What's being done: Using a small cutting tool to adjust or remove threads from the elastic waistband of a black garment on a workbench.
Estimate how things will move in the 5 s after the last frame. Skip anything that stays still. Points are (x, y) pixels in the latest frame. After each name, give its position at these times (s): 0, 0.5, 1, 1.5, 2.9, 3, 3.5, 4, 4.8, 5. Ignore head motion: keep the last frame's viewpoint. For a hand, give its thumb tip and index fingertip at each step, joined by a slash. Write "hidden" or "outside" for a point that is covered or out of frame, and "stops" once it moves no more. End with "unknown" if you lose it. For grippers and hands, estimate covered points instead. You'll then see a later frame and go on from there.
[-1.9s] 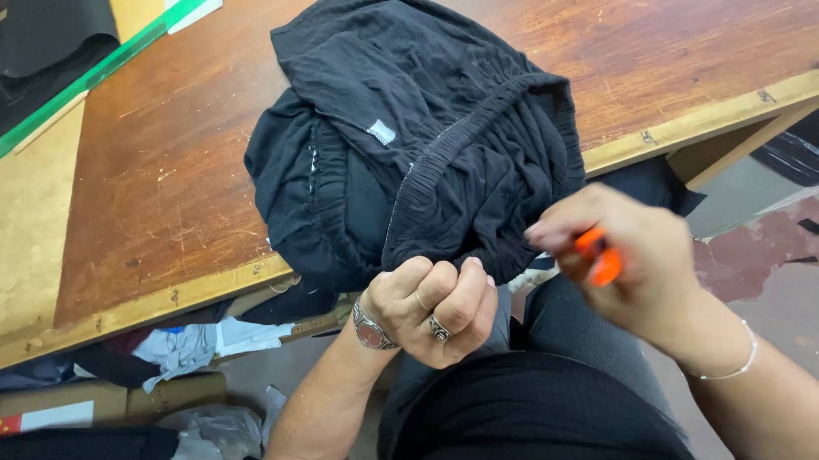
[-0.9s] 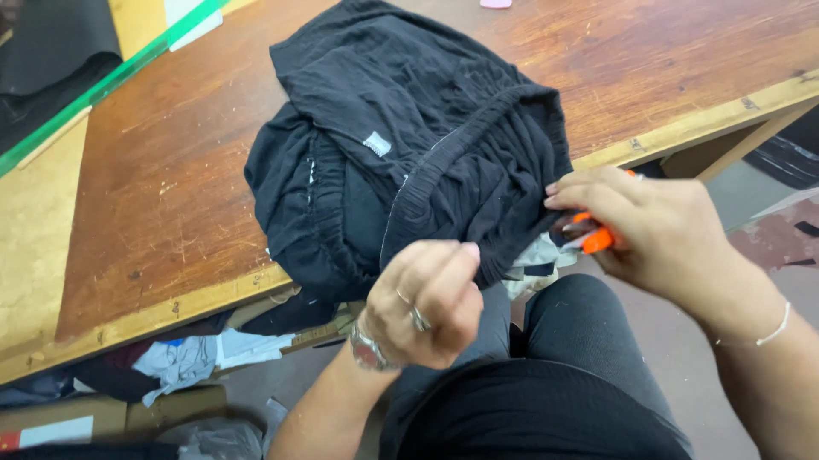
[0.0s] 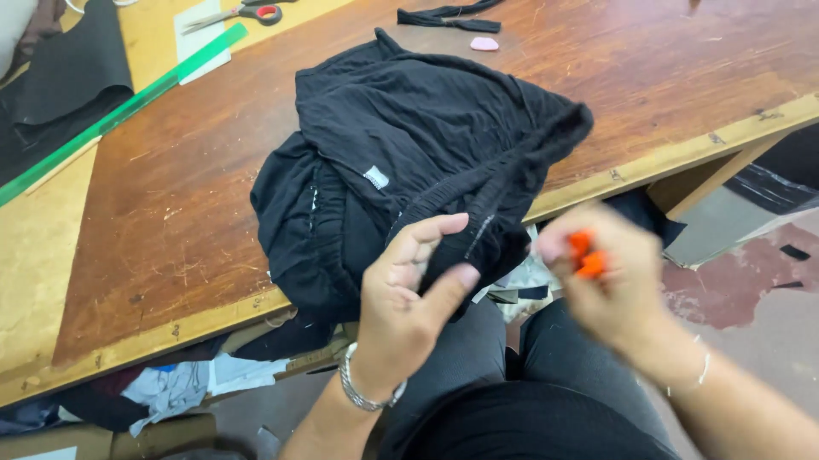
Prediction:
orange thread snips: (586, 254) (555, 267) (553, 272) (547, 290) (551, 303) (548, 302) (562, 294) (591, 297) (566, 275) (587, 277)
left hand: (470, 269)/(461, 220) (486, 265)/(496, 239) (478, 285)/(502, 253) (490, 257)/(491, 247) (468, 288)/(483, 308) (468, 285)/(480, 306) (473, 282)/(481, 300) (473, 264)/(465, 294) (469, 287)/(476, 308) (530, 313)/(505, 261)
right hand: (547, 242)/(545, 255) (514, 263)/(529, 279) (499, 289)/(528, 278) (507, 283)/(530, 305) (520, 285)/(515, 290) (532, 299)/(520, 291) (511, 294)/(522, 275) (549, 275)/(537, 269) (540, 270)/(517, 228) (562, 250)/(543, 256)

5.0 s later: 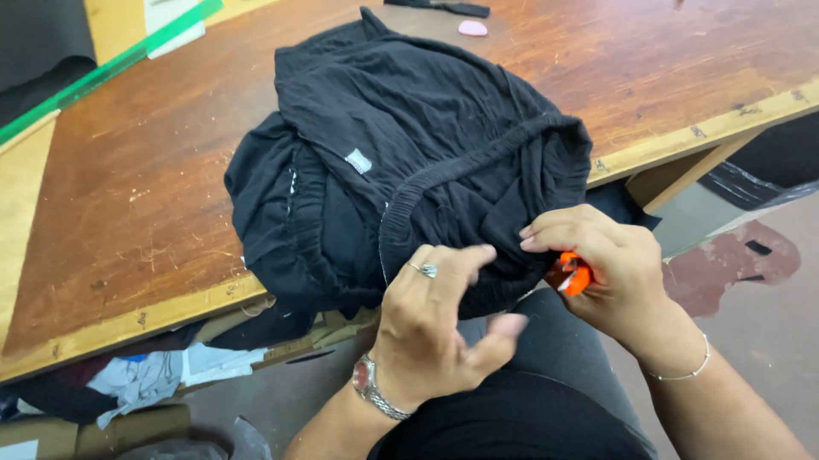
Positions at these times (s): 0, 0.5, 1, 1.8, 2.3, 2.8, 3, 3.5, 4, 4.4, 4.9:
orange thread snips: (572, 272) (602, 280) (598, 276) (582, 307) (543, 345) (609, 263) (579, 308) (565, 317) (610, 330) (613, 225) (668, 171)
left hand: (514, 309)/(491, 255) (486, 320)/(493, 320) (473, 321)/(488, 314) (489, 316)/(492, 318) (479, 321)/(483, 314) (450, 320)/(464, 316) (477, 306)/(486, 291) (481, 311)/(483, 304) (498, 320)/(492, 314) (488, 322)/(488, 320) (432, 271)/(430, 266)
right hand: (547, 245)/(528, 251) (561, 242)/(578, 251) (561, 252)/(561, 254) (546, 269)/(536, 276) (524, 326)/(518, 315) (610, 261)/(587, 230) (535, 313)/(559, 306) (519, 299)/(533, 310) (557, 337)/(563, 349) (622, 229)/(600, 212) (621, 160)/(618, 161)

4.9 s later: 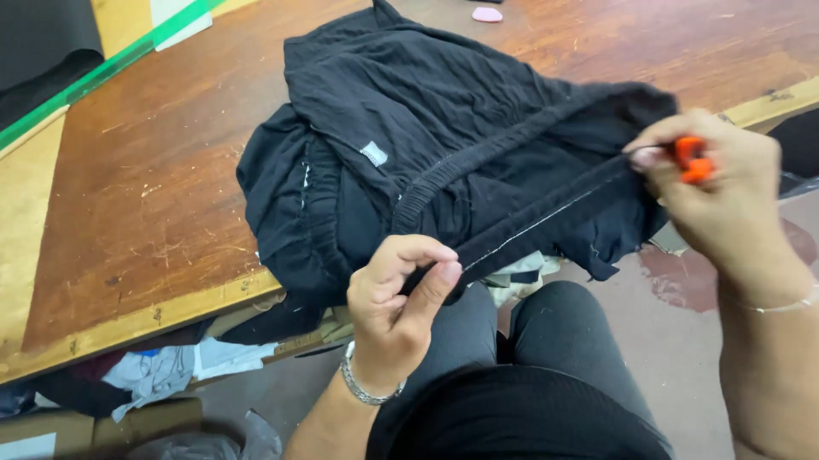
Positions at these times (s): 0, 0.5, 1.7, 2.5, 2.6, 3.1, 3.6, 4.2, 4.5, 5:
orange thread snips: (692, 160) (597, 267) (574, 280) (567, 299) (559, 304) (602, 292) (638, 256) (673, 234) (574, 247) (610, 235)
left hand: (450, 263)/(448, 259) (481, 250)/(504, 222) (501, 262)/(514, 239) (502, 266)/(501, 234) (507, 264)/(508, 243) (478, 251)/(486, 273) (488, 249)/(484, 273) (474, 254)/(458, 264) (469, 254)/(466, 255) (435, 255)/(451, 242)
right hand: (642, 149)/(639, 150) (553, 250)/(543, 254) (527, 268)/(548, 275) (520, 282)/(544, 263) (520, 287)/(541, 266) (540, 259)/(541, 258) (596, 246)/(584, 249) (607, 212)/(611, 214) (541, 236)/(523, 213) (579, 215)/(567, 217)

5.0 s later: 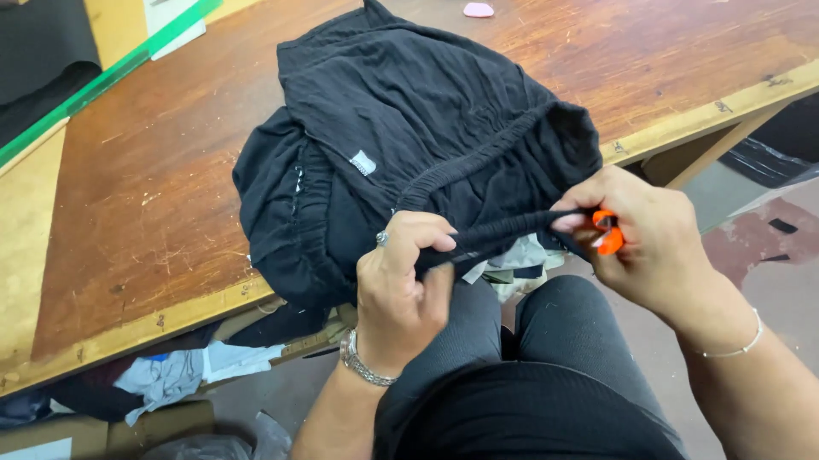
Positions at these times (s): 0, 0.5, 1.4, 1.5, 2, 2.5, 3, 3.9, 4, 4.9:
orange thread snips: (607, 231) (587, 276) (538, 316) (596, 276) (653, 157) (649, 217) (574, 326) (580, 297) (544, 321) (595, 274)
left hand: (429, 257)/(444, 244) (463, 295)/(480, 299) (496, 308)/(501, 298) (490, 300)/(492, 300) (467, 308)/(480, 302) (464, 301)/(463, 295) (495, 302)/(490, 305) (490, 296)/(490, 294) stops
right hand: (576, 211)/(563, 214) (547, 255)/(539, 253) (524, 281)/(515, 264) (557, 240)/(551, 236) (648, 152)/(645, 131) (633, 171)/(611, 178) (531, 278)/(513, 276) (530, 270)/(516, 269) (520, 279)/(499, 268) (561, 248)/(543, 247)

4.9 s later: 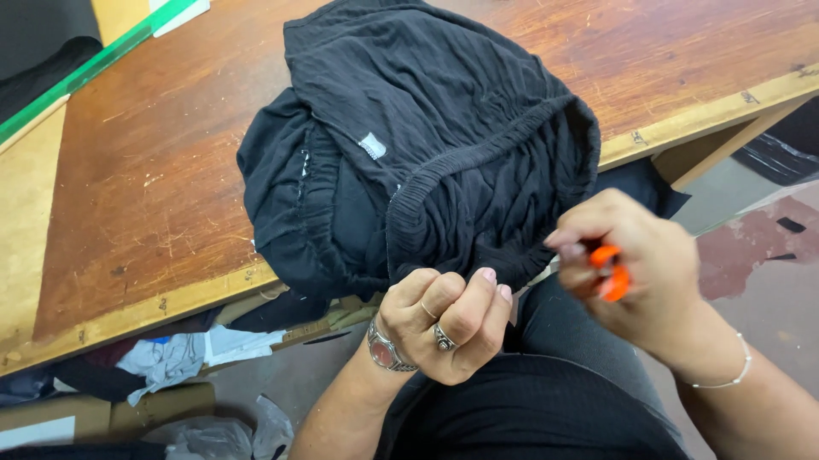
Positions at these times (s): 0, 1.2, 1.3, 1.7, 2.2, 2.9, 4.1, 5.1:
orange thread snips: (609, 271) (655, 219) (697, 256) (579, 288) (666, 233) (597, 187) (667, 212) (648, 231)
left hand: (506, 294)/(502, 293) (510, 305)/(505, 311) (518, 303)/(510, 307) (519, 301)/(512, 315) (484, 276)/(498, 260) (462, 257)/(459, 285) (454, 248)/(471, 275) (428, 248)/(427, 268)
right hand: (573, 244)/(556, 241) (628, 191)/(639, 201) (644, 268)/(642, 276) (546, 277)/(581, 278) (587, 269)/(603, 192) (555, 170)/(544, 153) (616, 205)/(612, 212) (585, 239)/(589, 242)

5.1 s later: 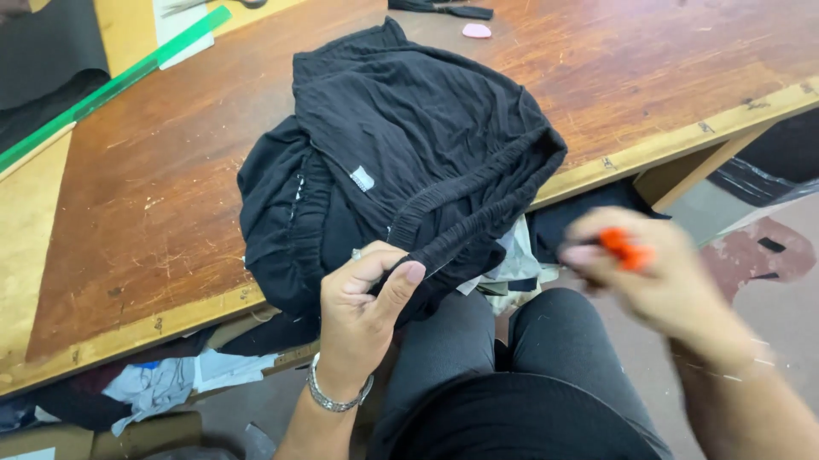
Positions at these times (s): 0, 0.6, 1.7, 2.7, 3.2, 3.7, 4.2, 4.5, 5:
black garment with elastic waistband: (394, 176) (395, 182) (518, 357) (513, 348) (522, 363) (516, 371) stops
orange thread snips: (624, 248) (799, 226) (646, 349) (674, 384) (654, 452) outside (620, 422) (621, 409) (657, 452)
left hand: (419, 264)/(419, 283) (447, 272)/(450, 281) (528, 356)/(522, 351) (560, 387)/(553, 394) (573, 421)/(569, 417) (570, 442)/(577, 440) (563, 434)/(566, 438) stops
right hand: (568, 256)/(572, 259) (738, 195)/(691, 172) (607, 360)/(607, 360) (622, 388)/(632, 392) (635, 428)/(627, 411) (629, 417)/(626, 428) (614, 434)/(617, 395) (608, 422)/(613, 387) (593, 441)/(588, 414)

